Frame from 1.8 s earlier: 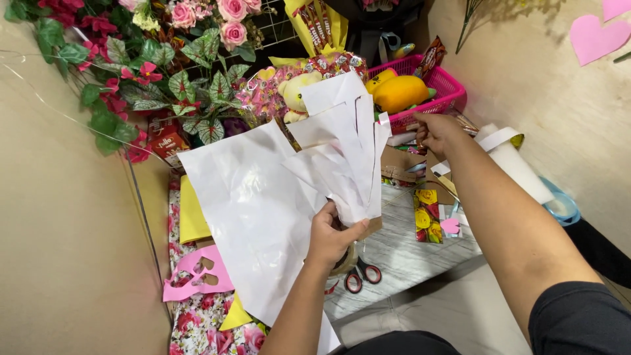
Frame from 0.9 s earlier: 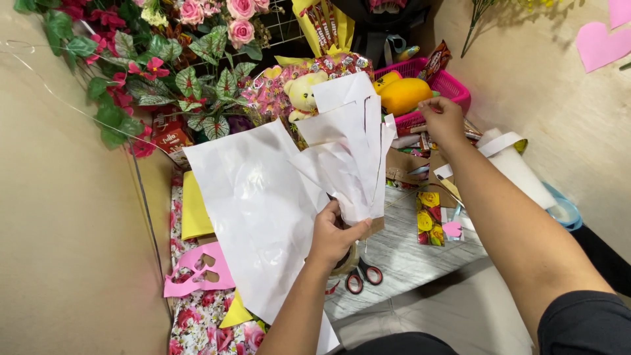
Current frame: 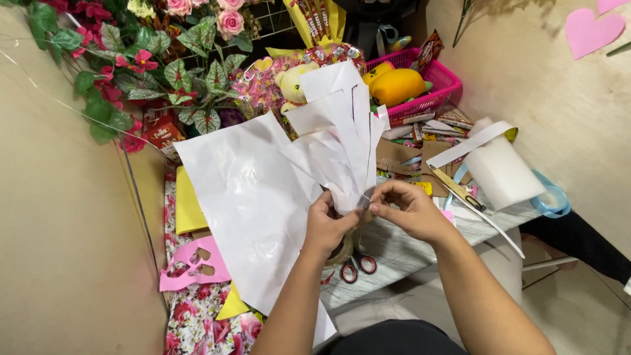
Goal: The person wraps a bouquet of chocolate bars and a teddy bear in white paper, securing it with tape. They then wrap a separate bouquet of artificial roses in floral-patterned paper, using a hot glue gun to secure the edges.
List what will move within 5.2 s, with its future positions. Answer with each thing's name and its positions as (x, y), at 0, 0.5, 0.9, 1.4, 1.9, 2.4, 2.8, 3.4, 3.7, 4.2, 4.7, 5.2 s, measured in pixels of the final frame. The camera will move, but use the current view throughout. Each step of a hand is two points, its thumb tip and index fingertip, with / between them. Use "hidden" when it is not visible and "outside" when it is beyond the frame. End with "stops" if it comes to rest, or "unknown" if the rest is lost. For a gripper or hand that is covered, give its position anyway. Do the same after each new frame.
right hand: (366, 210)/(367, 201) (363, 203)/(367, 198) (364, 199)/(367, 194) (362, 199)/(369, 194) (360, 207)/(383, 173) (358, 201)/(391, 154) (357, 208)/(373, 163) (365, 208)/(380, 168) (370, 202)/(377, 173) (378, 195)/(379, 172) (366, 207)/(377, 170) (376, 195)/(385, 169)

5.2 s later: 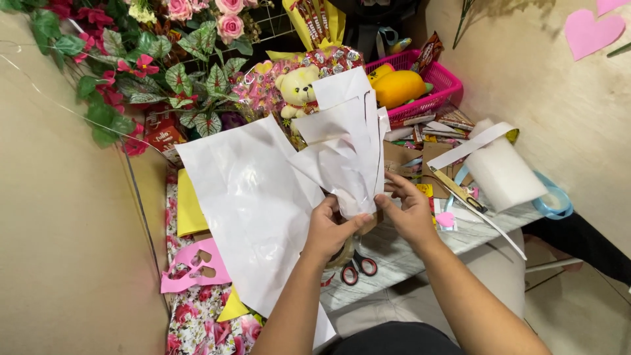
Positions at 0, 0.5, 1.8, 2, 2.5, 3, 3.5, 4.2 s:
chocolate bar bouquet with cardboard base: (349, 152) (356, 155) (377, 152) (389, 148) (396, 148) (394, 149) (398, 149) (399, 155)
left hand: (373, 214)/(355, 202) (374, 224)/(353, 193) (377, 224)/(337, 177) (377, 225)/(340, 180) (376, 226)/(340, 179) (376, 228)/(341, 180) (379, 225)/(338, 175) (378, 233)/(340, 179)
right hand: (376, 198)/(384, 171) (370, 204)/(393, 169) (400, 189)/(393, 165) (425, 166)/(423, 148) (428, 152)/(424, 157) (424, 154)/(421, 152) (431, 156)/(440, 148) (368, 208)/(382, 199)

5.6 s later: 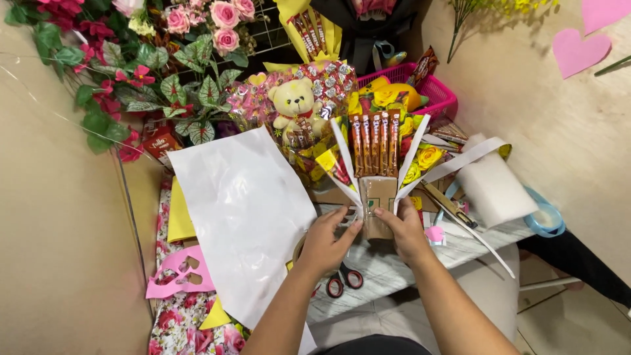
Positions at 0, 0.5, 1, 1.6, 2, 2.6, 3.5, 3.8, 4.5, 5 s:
chocolate bar bouquet with cardboard base: (378, 166) (399, 167) (385, 177) (381, 177) (377, 178) (370, 171) stops
white-backed floral wrapping paper sheet: (243, 217) (243, 217) (243, 217) (243, 217) (243, 217) (243, 217) (218, 205) (195, 196) (251, 175) (306, 193)
roll of tape: (301, 251) (301, 251) (301, 251) (322, 254) (317, 241) (325, 244) (313, 257) (312, 257) (317, 264) (320, 268)
left hand: (360, 222)/(348, 210) (361, 227)/(362, 216) (342, 222)/(345, 216) (334, 272)/(321, 233) (326, 254)/(302, 218) (342, 275)/(316, 214) (170, 222)/(156, 213) (129, 215)/(110, 206) (210, 224)/(197, 224) (275, 220)/(275, 207)
right hand: (373, 212)/(384, 186) (390, 195)/(410, 192) (378, 203)/(409, 194) (367, 204)/(382, 193) (377, 205)/(404, 195) (333, 247)/(342, 223) (324, 245)/(330, 228) (319, 255)/(322, 236) (357, 289)/(332, 235) (406, 217)/(414, 189)

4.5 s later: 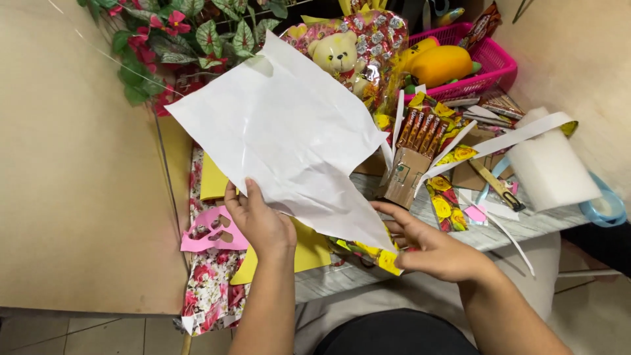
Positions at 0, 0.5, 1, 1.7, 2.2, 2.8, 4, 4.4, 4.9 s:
white-backed floral wrapping paper sheet: (286, 138) (348, 160) (312, 177) (308, 187) (320, 182) (323, 200) (379, 168) (375, 167) (352, 187)
left hand: (246, 185)/(232, 184) (314, 185)/(313, 172) (293, 215)/(283, 200) (281, 220)/(283, 201) (290, 220)/(274, 198) (312, 230)/(313, 222) (296, 230)/(286, 217) (329, 229)/(336, 224) (308, 242)/(309, 237)
right hand: (397, 262)/(372, 205) (453, 193)/(463, 163) (413, 200)/(418, 166) (399, 212)/(398, 180) (430, 191)/(436, 164) (463, 178)/(455, 150) (464, 169)/(480, 137) (431, 180)/(429, 166) (419, 179)/(425, 167)

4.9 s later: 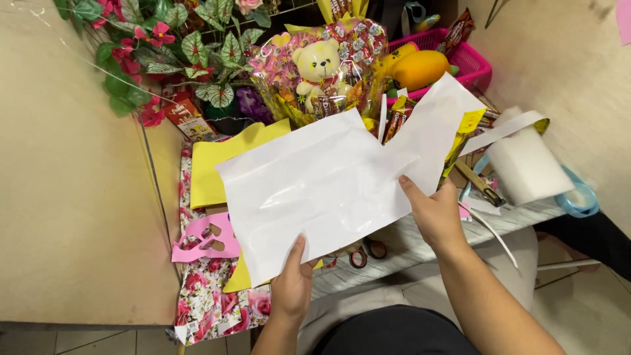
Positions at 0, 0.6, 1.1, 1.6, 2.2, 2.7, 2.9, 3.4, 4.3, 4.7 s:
white-backed floral wrapping paper sheet: (340, 187) (328, 191) (317, 192) (297, 190) (300, 222) (299, 225) (297, 225) (295, 228) (295, 235) (292, 235)
left hand: (300, 243)/(300, 239) (294, 250)/(296, 242) (249, 242)/(201, 219) (335, 232)/(311, 196) (363, 178)/(364, 144) (357, 187)/(344, 179) (346, 190)/(345, 177) (344, 184)/(340, 181) (336, 182)/(335, 171) (337, 180)/(336, 169)
right hand: (403, 177)/(409, 165) (404, 183)/(406, 171) (406, 180)/(405, 157) (369, 218)/(365, 177) (367, 215)/(355, 203) (369, 211)/(377, 178) (367, 207)/(372, 189) (364, 211)/(371, 192) (370, 197)/(368, 186) (368, 198)/(367, 187)

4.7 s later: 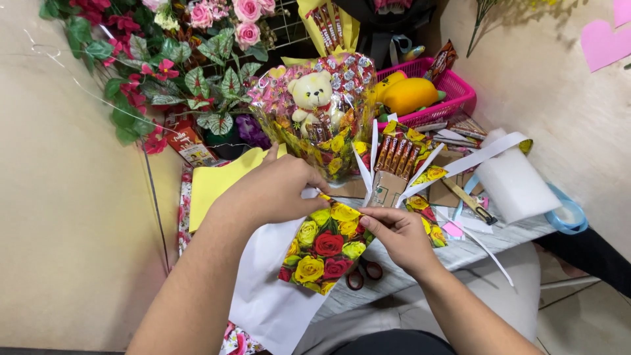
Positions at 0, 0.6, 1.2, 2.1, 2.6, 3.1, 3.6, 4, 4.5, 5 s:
white-backed floral wrapping paper sheet: (288, 256) (289, 254) (298, 254) (288, 244) (284, 238) (276, 224) (275, 226) (274, 223) (276, 222) (284, 212)
left hand: (329, 203)/(328, 193) (331, 195)/(331, 195) (345, 202)/(344, 199) (340, 193)/(339, 192) (333, 184)/(333, 182) (355, 255)/(353, 233) (335, 252)/(340, 244) (345, 254)/(351, 239) (343, 255)/(348, 241) (324, 262)/(322, 258)
right hand: (361, 220)/(360, 209) (363, 220)/(365, 205) (360, 221)/(357, 203) (365, 218)/(356, 213) (355, 220)/(351, 207) (355, 220)/(348, 213) (354, 224)/(346, 215) (354, 223)/(353, 212) (354, 224)/(349, 215) (364, 217)/(361, 208)

